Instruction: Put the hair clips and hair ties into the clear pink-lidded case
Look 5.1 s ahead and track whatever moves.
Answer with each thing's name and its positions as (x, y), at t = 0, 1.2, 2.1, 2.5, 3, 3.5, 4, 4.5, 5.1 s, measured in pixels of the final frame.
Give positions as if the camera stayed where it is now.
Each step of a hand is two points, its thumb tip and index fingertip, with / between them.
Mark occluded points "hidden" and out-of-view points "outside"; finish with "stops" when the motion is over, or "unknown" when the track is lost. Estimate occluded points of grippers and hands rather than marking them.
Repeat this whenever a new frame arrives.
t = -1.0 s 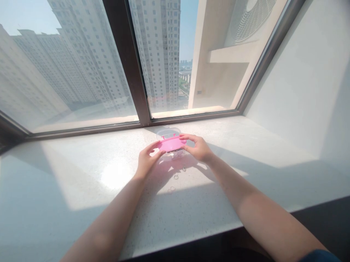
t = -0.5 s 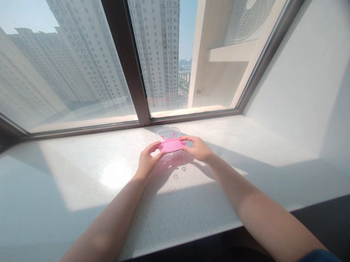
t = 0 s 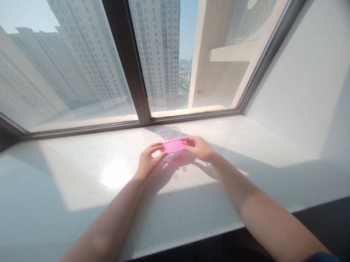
left hand: (167, 153)/(166, 148) (166, 152)/(164, 144) (163, 151)/(162, 144) (163, 152)/(162, 146) (160, 149)/(160, 145) (171, 160)/(174, 160) (170, 160)/(173, 161) (172, 162)/(174, 164) (179, 172)/(178, 170)
right hand: (182, 149)/(178, 140) (181, 149)/(178, 140) (181, 149)/(178, 140) (180, 149)/(179, 139) (187, 144)/(189, 139) (184, 172)/(186, 167) (189, 169)/(188, 169) (185, 170)/(186, 170) (181, 170)/(184, 171)

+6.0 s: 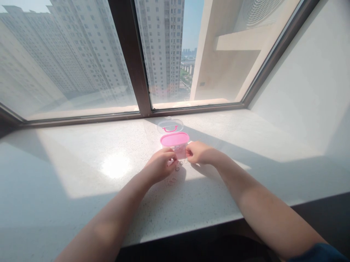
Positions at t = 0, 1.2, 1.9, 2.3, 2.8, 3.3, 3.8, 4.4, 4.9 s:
small pale hair tie: hidden (176, 153) (177, 156) (177, 156) (174, 147) stops
left hand: (176, 162)/(176, 166) (177, 153)/(176, 159) (176, 157)/(176, 162) (177, 159)/(177, 162) (172, 148)/(172, 152) (167, 144)/(167, 148) (168, 145)/(167, 151) stops
right hand: (192, 160)/(191, 160) (180, 155)/(180, 158) (179, 157)/(179, 160) (180, 158)/(180, 161) (178, 145)/(178, 149) (175, 144)/(177, 149) stops

